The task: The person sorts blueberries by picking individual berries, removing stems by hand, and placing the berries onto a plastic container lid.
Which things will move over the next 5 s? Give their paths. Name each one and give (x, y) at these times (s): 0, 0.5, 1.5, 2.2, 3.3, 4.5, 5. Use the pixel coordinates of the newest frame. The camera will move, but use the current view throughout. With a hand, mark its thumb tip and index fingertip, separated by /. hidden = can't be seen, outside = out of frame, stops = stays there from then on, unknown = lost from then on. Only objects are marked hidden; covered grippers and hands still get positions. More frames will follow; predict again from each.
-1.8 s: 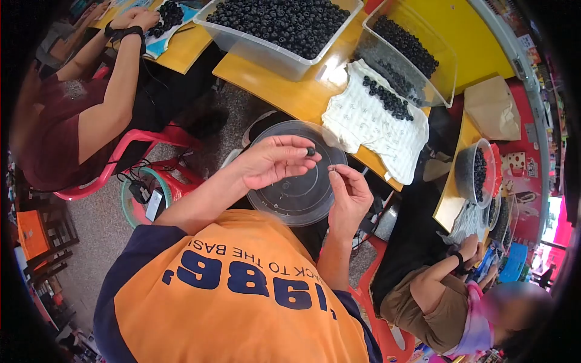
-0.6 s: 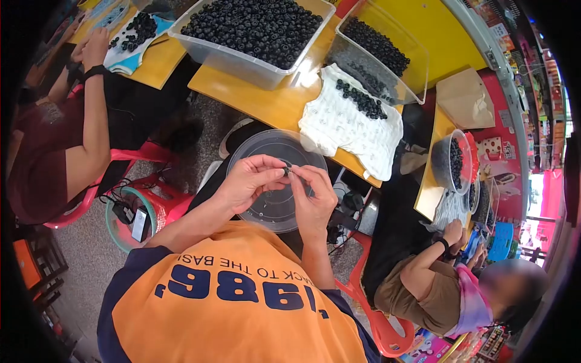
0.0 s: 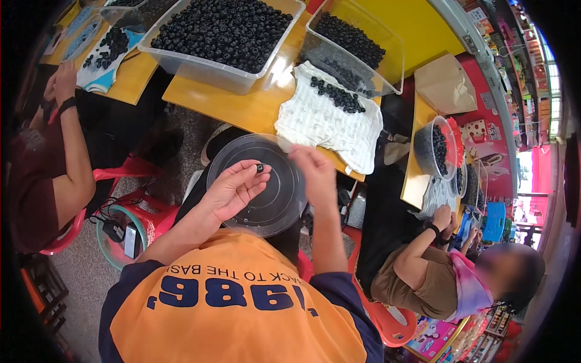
small black round piece: (260, 168) (254, 171) (251, 178) (249, 178) (235, 170) (235, 174) (238, 176)
tiny metal insert: (260, 167) (254, 171) (251, 178) (249, 178) (236, 170) hidden hidden
small black cap: hidden hidden (363, 109) (365, 104) hidden (254, 171) (246, 179)
left hand: (251, 167)/(257, 162) (247, 168)/(257, 163) (245, 176)/(253, 171) (243, 176)/(251, 171) (226, 168)/(237, 162) (226, 172)/(235, 166) (228, 177)/(234, 168)
right hand: (295, 154)/(290, 150) (361, 112)/(363, 106) (361, 111)/(363, 105) (364, 108)/(366, 106) (251, 174)/(248, 164) (257, 175)/(258, 160) (248, 184)/(250, 174)

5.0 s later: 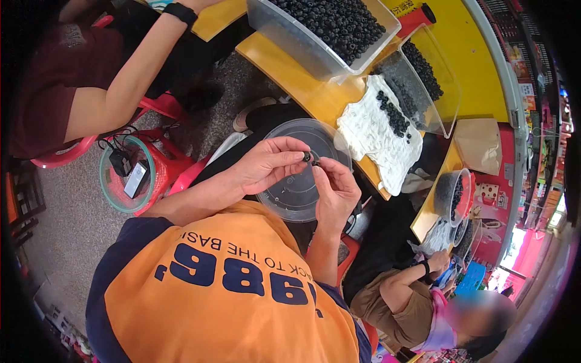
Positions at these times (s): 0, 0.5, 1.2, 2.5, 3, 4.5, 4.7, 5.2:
left hand: (298, 154)/(306, 148) (297, 157)/(304, 150) (297, 162)/(308, 148) (309, 164)/(313, 159) (306, 159)/(312, 156) (301, 157)/(308, 153) (299, 157)/(305, 153) (294, 157)/(302, 156)
right hand: (316, 169)/(321, 160) (310, 171)/(316, 162) (304, 171)/(313, 156) (326, 188)/(334, 184) (337, 183)/(341, 178) (319, 159)/(323, 155) (314, 160)/(320, 156) (308, 167)/(313, 167)

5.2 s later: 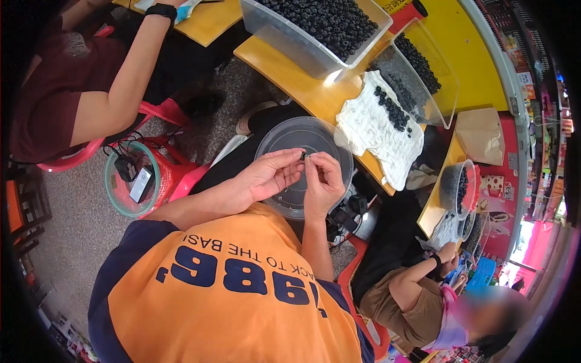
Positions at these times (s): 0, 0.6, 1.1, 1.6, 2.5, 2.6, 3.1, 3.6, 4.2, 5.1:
small black round piece: (302, 156) (305, 159) (304, 160) (304, 162) (302, 170) (300, 171) (302, 162) (299, 163) (308, 130) (323, 75)
small black cap: hidden hidden (317, 168) (309, 165) (304, 171) (301, 172) (305, 164) (300, 164) (309, 131) (324, 76)
left hand: (294, 152)/(302, 151) (297, 155)/(305, 154) (295, 155)/(303, 154) (296, 157)/(302, 154) (295, 166)/(304, 154) (295, 165)/(304, 152) (293, 160)/(299, 155) (292, 160)/(297, 155) (292, 176)/(296, 163) (315, 74)/(319, 67)
right hand: (308, 161)/(312, 160) (317, 167)/(322, 159) (320, 172)/(321, 163) (311, 171)/(314, 165) (299, 178)/(304, 162) (296, 180)/(302, 160) (303, 171)/(310, 166) (300, 171)/(307, 167) (293, 185)/(295, 171) (402, 151)/(404, 147)

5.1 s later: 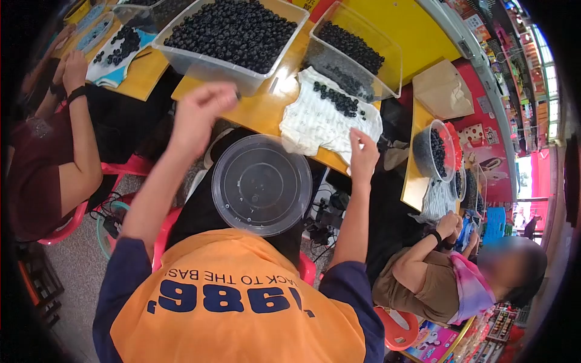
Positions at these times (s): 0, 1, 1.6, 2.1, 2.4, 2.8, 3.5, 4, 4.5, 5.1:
small black round piece: (362, 113) (325, 150) (287, 159) (230, 166) (230, 165) (240, 170) (249, 172) (250, 170) (252, 169) (273, 153)
tiny metal insert: hidden hidden hidden hidden hidden (254, 167) (250, 170) (250, 170) (253, 169) (274, 153)
small black cap: (364, 118) (364, 118) (364, 118) (364, 118) (364, 118) (364, 118) (364, 118) (364, 118) (364, 115) (297, 149)
left hand: (229, 97)/(232, 89) (298, 154)/(301, 142) (280, 166)/(285, 156) (227, 169)/(231, 160) (222, 168)/(228, 159) (232, 172)/(239, 164) (239, 174)/(246, 168) (243, 170)/(249, 163) (246, 169)/(252, 162) (265, 154)/(273, 148)
right hand: (353, 136)/(354, 132) (328, 153)/(326, 146) (292, 169)/(289, 163) (255, 203)/(253, 196) (241, 186)/(239, 179) (257, 173)/(258, 166) (254, 177)/(257, 170) (289, 163)/(290, 150) (364, 117)/(365, 115) (301, 147)/(295, 140)

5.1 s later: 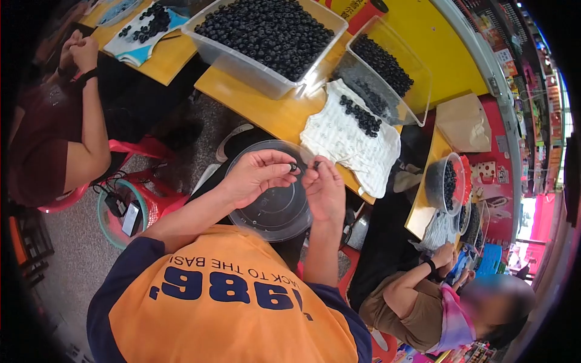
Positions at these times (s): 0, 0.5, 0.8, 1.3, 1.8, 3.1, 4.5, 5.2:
small black round piece: (292, 167) (272, 167) (270, 170) (267, 170) (258, 184) hidden hidden hidden
tiny metal insert: (293, 167) (273, 167) hidden hidden hidden hidden hidden hidden
small black cap: (317, 165) (288, 171) (275, 172) (271, 172) hidden hidden hidden hidden
small black round piece: hidden hidden hidden hidden hidden (378, 136) (240, 175) (262, 188)
left hand: (285, 166)/(293, 161) (264, 167)/(272, 161) (261, 168)/(270, 162) (259, 170)/(268, 164) (254, 178)/(264, 158) (273, 154)/(279, 139) (233, 173)/(241, 168) (254, 189)/(260, 183)
right hand: (321, 165)/(317, 156) (291, 174)/(291, 163) (275, 178)/(279, 169) (272, 179)/(276, 172) (257, 191)/(258, 174) (377, 140)/(381, 134) (249, 224)/(245, 221) (267, 196)/(268, 186)

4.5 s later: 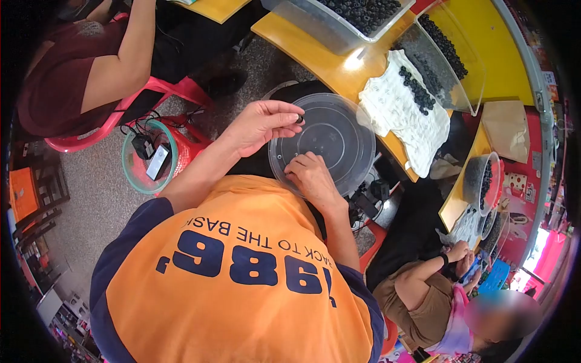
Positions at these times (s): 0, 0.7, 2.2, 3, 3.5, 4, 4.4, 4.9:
small black round piece: (299, 119) (323, 136) (343, 125) (349, 119) (345, 127) hidden hidden hidden
small black cap: hidden hidden (432, 113) (352, 123) (346, 129) hidden hidden hidden
small black round piece: hidden hidden hidden hidden hidden hidden (430, 114) (424, 127)
left hand: (292, 115)/(300, 112) (314, 135)/(321, 130) (337, 119)/(345, 119) (339, 117)/(345, 111) (336, 123)/(344, 117) (331, 148)/(336, 138) (381, 9)/outside (401, 125)/(402, 121)
right hand: (293, 177)/(290, 172) (327, 145)/(331, 134) (432, 117)/(435, 114) (355, 131)/(359, 120) (342, 139)/(353, 126) (328, 158)/(337, 143) (433, 121)/(436, 119) (421, 132)/(424, 124)

